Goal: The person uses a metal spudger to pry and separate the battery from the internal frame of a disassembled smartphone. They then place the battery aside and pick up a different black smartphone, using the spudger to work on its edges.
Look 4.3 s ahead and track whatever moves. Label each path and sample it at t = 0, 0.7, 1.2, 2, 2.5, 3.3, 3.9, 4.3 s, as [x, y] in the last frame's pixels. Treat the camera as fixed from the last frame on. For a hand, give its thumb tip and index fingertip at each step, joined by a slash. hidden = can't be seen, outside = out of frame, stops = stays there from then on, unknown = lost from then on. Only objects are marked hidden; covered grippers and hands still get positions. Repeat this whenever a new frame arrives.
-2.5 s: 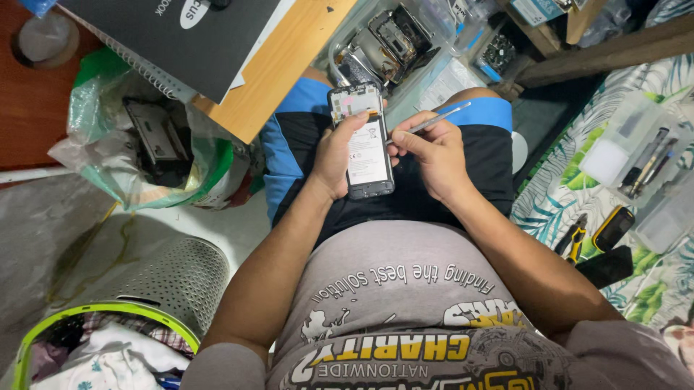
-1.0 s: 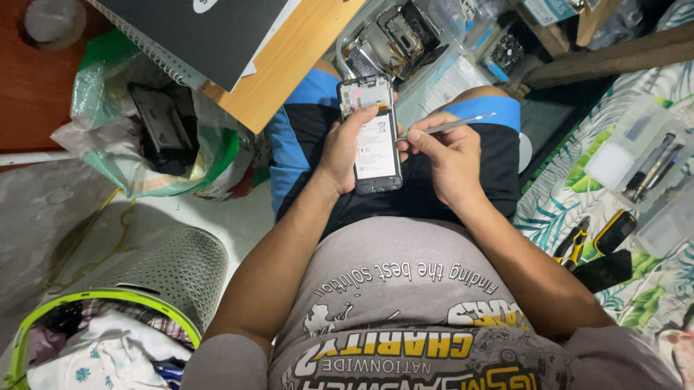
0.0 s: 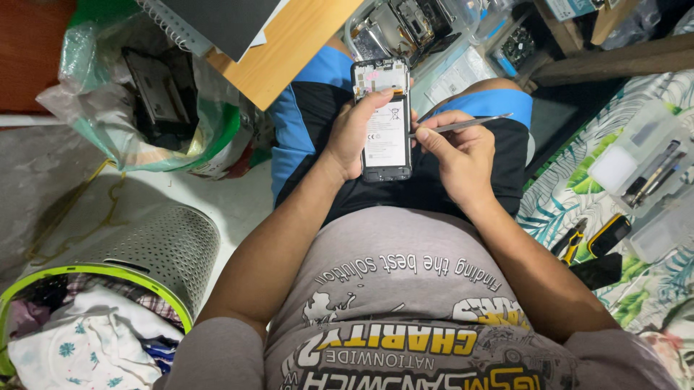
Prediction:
left hand: [384, 92]/[410, 86] [383, 93]/[410, 83] [385, 92]/[410, 83] [384, 91]/[410, 84] [384, 91]/[407, 86] [386, 89]/[409, 104] stops

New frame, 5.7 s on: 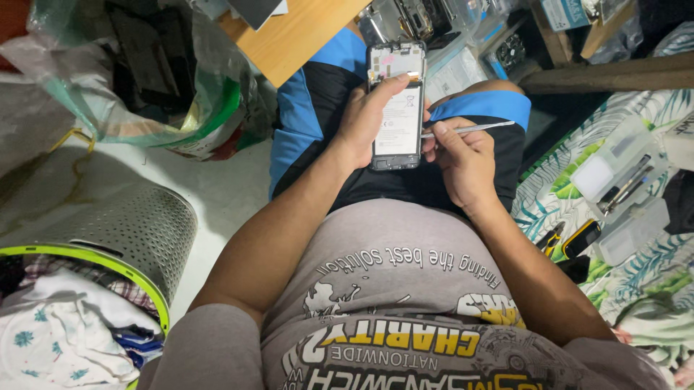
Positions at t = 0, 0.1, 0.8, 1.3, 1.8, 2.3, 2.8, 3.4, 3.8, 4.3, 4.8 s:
disassembled smartphone frame with screen: [396, 105] [396, 105] [395, 106] [396, 106] [392, 106] [398, 106] [399, 104] [384, 99] [385, 100] [385, 98] [386, 145]
phone battery with white label: [397, 120] [397, 119] [397, 121] [398, 120] [392, 120] [392, 121] [392, 118] [383, 115] [388, 118] [557, 55] [444, 120]
metal spudger: [467, 129] [468, 129] [467, 131] [471, 127] [484, 124] [469, 137] [442, 139] [426, 110] [420, 119] [613, 84] [485, 130]
left hand: [402, 78]/[420, 94] [402, 78]/[420, 92] [404, 78]/[421, 93] [403, 76]/[424, 95] [396, 77]/[416, 87] [393, 72]/[415, 79] [385, 69]/[417, 96] [352, 59]/[398, 78] [352, 60]/[394, 61] [345, 47]/[402, 69] [386, 130]/[391, 107]
right hand: [441, 127]/[434, 135] [440, 126]/[434, 136] [434, 129]/[428, 141] [437, 128]/[431, 136] [469, 113]/[455, 127] [445, 131]/[436, 139] [434, 130]/[424, 145] [406, 124]/[405, 126] [393, 130]/[396, 136] [557, 91]/[557, 107] [448, 136]/[448, 137]

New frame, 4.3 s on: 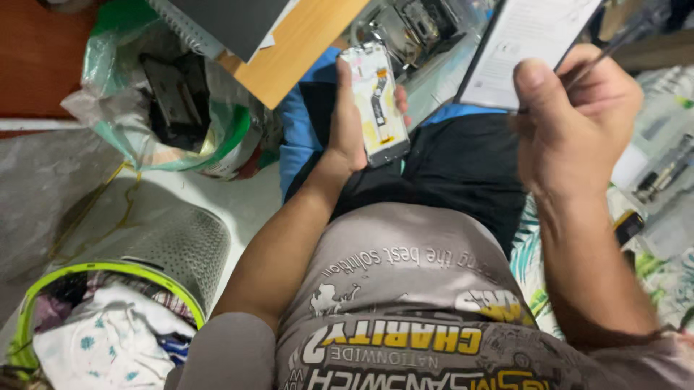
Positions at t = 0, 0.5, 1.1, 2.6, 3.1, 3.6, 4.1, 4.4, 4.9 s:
disassembled smartphone frame with screen: [374, 104] [384, 148] outside outside stops
phone battery with white label: [528, 41] [436, 118] [455, 109] [424, 122] [405, 111] [407, 102] [417, 97] [402, 110] [397, 109]
metal spudger: [591, 63] [479, 123] [490, 125] [475, 94] [461, 123] [460, 125] [462, 128] [450, 128] [445, 130]
left hand: [335, 61]/[394, 73] [387, 133]/[390, 110] [211, 5]/outside [425, 120]/[426, 120] [414, 115]/[414, 110] [419, 124]/[416, 113] [415, 136]/[397, 140] [409, 149]/[397, 151] [408, 147]/[391, 146]
right hand: [533, 77]/[538, 93] [442, 133]/[443, 134] [460, 124]/[461, 126] [446, 114]/[444, 115] [427, 130]/[427, 123] [431, 133]/[428, 139] [435, 133]/[432, 128] [423, 140]/[420, 132] [429, 137]/[423, 131]

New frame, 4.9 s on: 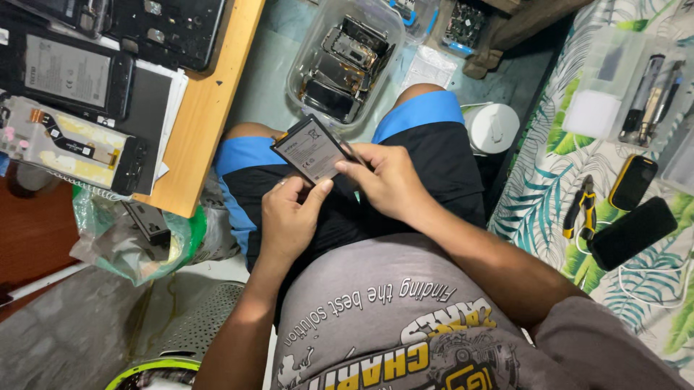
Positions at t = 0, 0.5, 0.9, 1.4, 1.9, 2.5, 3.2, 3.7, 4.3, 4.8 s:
disassembled smartphone frame with screen: [69, 145] [69, 145] [69, 145] [69, 145] [69, 145] [69, 145] [79, 136] [253, 125] [288, 128] [293, 127]
phone battery with white label: [311, 151] [459, 30] [448, 79] [412, 11] hidden hidden hidden hidden hidden hidden
metal spudger: [356, 155] [494, 38] [473, 70] [479, 62] [486, 53] [236, 104] [177, 112] [252, 104] [332, 96] [330, 100]
left hand: [328, 183]/[317, 186] [303, 180]/[294, 163] [307, 174]/[301, 160] [307, 178]/[302, 168] [315, 156]/[311, 147] [313, 158]/[311, 153] [263, 164]/[273, 152] [237, 133]/[289, 108] [265, 126]/[316, 118] [266, 125]/[316, 118]
right hand: [340, 168]/[337, 163] [470, 51]/[472, 53] [463, 73]/[461, 77] [446, 22]/[455, 27] [473, 51]/[475, 63] [229, 122]/[225, 100] [177, 158]/[170, 106] [316, 171]/[323, 145] [314, 107]/[314, 103] [317, 111]/[321, 111]

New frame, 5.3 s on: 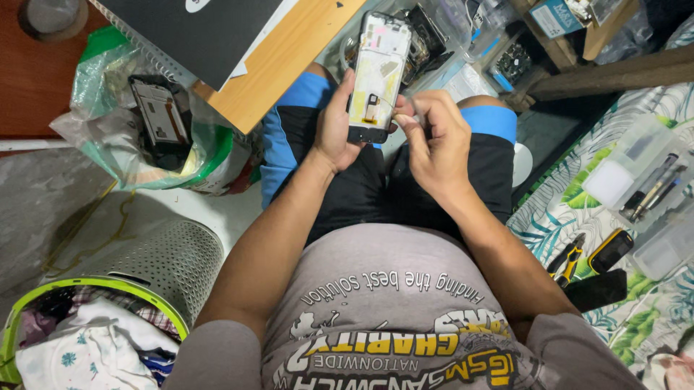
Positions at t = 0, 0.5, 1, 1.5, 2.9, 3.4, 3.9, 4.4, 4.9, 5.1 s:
disassembled smartphone frame with screen: [378, 78] [378, 79] [377, 79] [378, 81] [405, 145] [374, 145] [371, 148] [361, 153] [348, 139] [345, 138]
metal spudger: [421, 117] [423, 134] [418, 176] [408, 183] [459, 107] [443, 103] [466, 81] [487, 121] hidden hidden
left hand: [346, 74]/[391, 80] [345, 73]/[391, 77] [346, 73]/[393, 79] [344, 73]/[393, 77] [417, 183]/[438, 138] [364, 122]/[393, 117] [356, 120]/[390, 115] [350, 119]/[388, 120] [339, 109]/[369, 117] [337, 110]/[367, 119]
right hand: [404, 113]/[410, 112] [404, 134]/[414, 133] [396, 166]/[405, 164] [392, 183]/[396, 180] [444, 130]/[436, 130] [442, 122]/[425, 111] [471, 111]/[463, 94] [487, 147]/[489, 151] [545, 265]/[546, 265] [510, 278]/[515, 278]

